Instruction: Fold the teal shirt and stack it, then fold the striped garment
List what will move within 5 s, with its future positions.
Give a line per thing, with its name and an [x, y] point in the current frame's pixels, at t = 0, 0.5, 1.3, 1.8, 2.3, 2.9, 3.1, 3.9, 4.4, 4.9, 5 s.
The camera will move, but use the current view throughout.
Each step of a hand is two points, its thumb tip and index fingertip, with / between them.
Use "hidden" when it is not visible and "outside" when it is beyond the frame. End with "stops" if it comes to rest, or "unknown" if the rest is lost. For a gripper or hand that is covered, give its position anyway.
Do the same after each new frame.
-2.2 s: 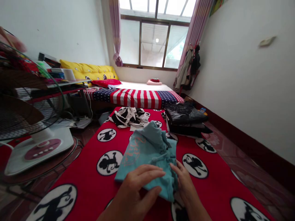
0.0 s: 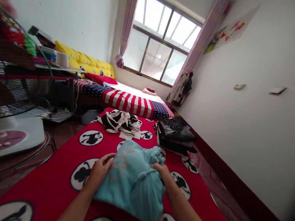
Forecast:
teal hooded shirt: [133, 177] [181, 108] [179, 126] stops
left hand: [115, 158]/[116, 155] [117, 160]/[119, 159] [113, 159]/[116, 156] [118, 173]/[118, 160] [118, 172]/[118, 159] [118, 171]/[117, 158] [118, 171]/[117, 158] [118, 171]/[117, 159] [119, 171]/[117, 159] [123, 150]/[125, 140] [125, 146]/[128, 136]
right hand: [152, 164]/[150, 161] [194, 102]/[193, 103] [180, 161]/[178, 157] [167, 179]/[169, 170] [168, 176]/[169, 170] [168, 176]/[169, 171] [168, 176]/[169, 172] [168, 176]/[169, 172] [168, 176]/[169, 171] [164, 175]/[167, 168] [162, 176]/[164, 168]

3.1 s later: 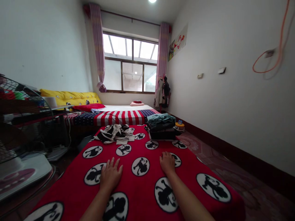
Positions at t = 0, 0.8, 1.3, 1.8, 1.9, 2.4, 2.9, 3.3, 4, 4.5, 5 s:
black and white striped garment: [115, 133] [115, 133] [115, 133] [115, 133] [115, 133] [118, 132] [119, 138] [117, 138] [119, 146] [123, 143] [139, 165]
left hand: [121, 167]/[118, 159] [121, 166]/[118, 159] [121, 166]/[118, 159] [121, 152]/[121, 145] [122, 148]/[123, 141] [129, 142]/[127, 140] [160, 202]/[166, 198] [114, 162]/[118, 158] [109, 163]/[108, 157] [101, 164]/[101, 159] [110, 160]/[104, 155]
right hand: [162, 157]/[162, 154] [161, 157]/[162, 154] [161, 157]/[162, 153] [159, 158]/[160, 153] [158, 159]/[158, 154] [156, 159]/[156, 155] [144, 165]/[142, 161] [146, 172]/[144, 168] [146, 151]/[145, 149] [118, 159]/[117, 156] [177, 184]/[174, 188]

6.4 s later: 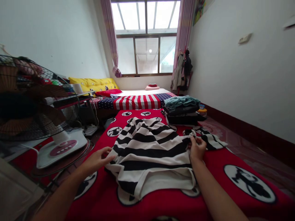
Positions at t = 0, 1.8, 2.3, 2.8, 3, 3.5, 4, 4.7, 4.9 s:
black and white striped garment: [151, 153] hidden [129, 101] [144, 154] [153, 153] [144, 158] [154, 164] [140, 141] [135, 143]
left hand: [115, 158]/[115, 153] [129, 173]/[127, 160] [93, 167]/[87, 156] [119, 159]/[115, 148] [136, 145]/[133, 134] [135, 188]/[143, 188] [140, 151]/[143, 140] [133, 119]/[129, 113] [145, 153]/[143, 141]

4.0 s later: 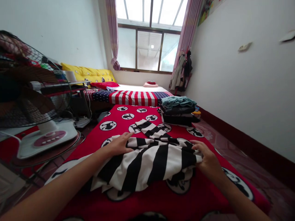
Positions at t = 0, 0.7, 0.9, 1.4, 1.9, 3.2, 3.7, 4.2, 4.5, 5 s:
black and white striped garment: [145, 161] [133, 137] [128, 139] [128, 139] [125, 138] [131, 145] [131, 146] [129, 136] [127, 136] [127, 135]
left hand: [133, 147]/[136, 136] [128, 114]/[124, 107] [138, 149]/[136, 138] [138, 154]/[139, 146] [150, 150]/[152, 140] [101, 159]/[108, 147] [100, 163]/[109, 151] [102, 163]/[108, 152] [116, 166]/[121, 147] [108, 121]/[106, 116]
right hand: [193, 157]/[191, 152] [169, 124]/[171, 117] [167, 144]/[168, 140] [168, 149]/[166, 147] [169, 146]/[167, 145] [164, 153]/[163, 153] [143, 180]/[139, 183] [161, 131]/[162, 127] [162, 148]/[164, 137] [162, 147]/[165, 138]

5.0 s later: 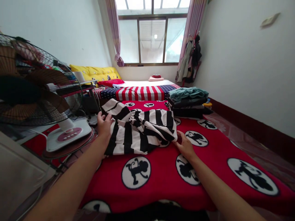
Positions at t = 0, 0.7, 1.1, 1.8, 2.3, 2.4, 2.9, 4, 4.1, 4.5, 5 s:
black and white striped garment: [137, 129] [138, 129] [148, 131] [146, 138] [146, 140] [144, 142] [143, 137] [149, 139] [148, 141] [148, 148] [148, 144]
left hand: [118, 116]/[116, 111] [122, 150]/[131, 145] [110, 148]/[118, 146] [94, 169]/[106, 155] [81, 162]/[90, 163] [84, 165]/[95, 165] [127, 150]/[132, 150] [123, 166]/[128, 168] [117, 175]/[121, 178] [150, 135]/[152, 133] [150, 134]/[152, 130]
right hand: [173, 140]/[175, 131] [178, 134]/[171, 129] [206, 135]/[196, 132] [191, 153]/[185, 142] [200, 148]/[190, 146] [195, 146]/[186, 142] [138, 140]/[141, 128] [172, 149]/[173, 143] [173, 147]/[175, 150] [177, 120]/[176, 119] [167, 118]/[170, 117]

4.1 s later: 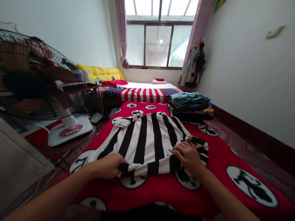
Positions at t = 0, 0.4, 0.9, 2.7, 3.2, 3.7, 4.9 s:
black and white striped garment: [147, 142] [147, 149] [147, 146] [142, 152] [146, 144] [143, 154] [150, 148]
left hand: [115, 173]/[119, 177] [150, 137]/[152, 134] [150, 136]/[152, 132] [145, 134]/[146, 132] [144, 92]/[139, 85] [123, 126]/[129, 123] [146, 130]/[146, 125]
right hand: [173, 151]/[174, 153] [177, 124]/[177, 122] [168, 121]/[171, 120] [164, 150]/[157, 148] [173, 129]/[175, 122] [170, 132]/[169, 129] [192, 140]/[198, 146]

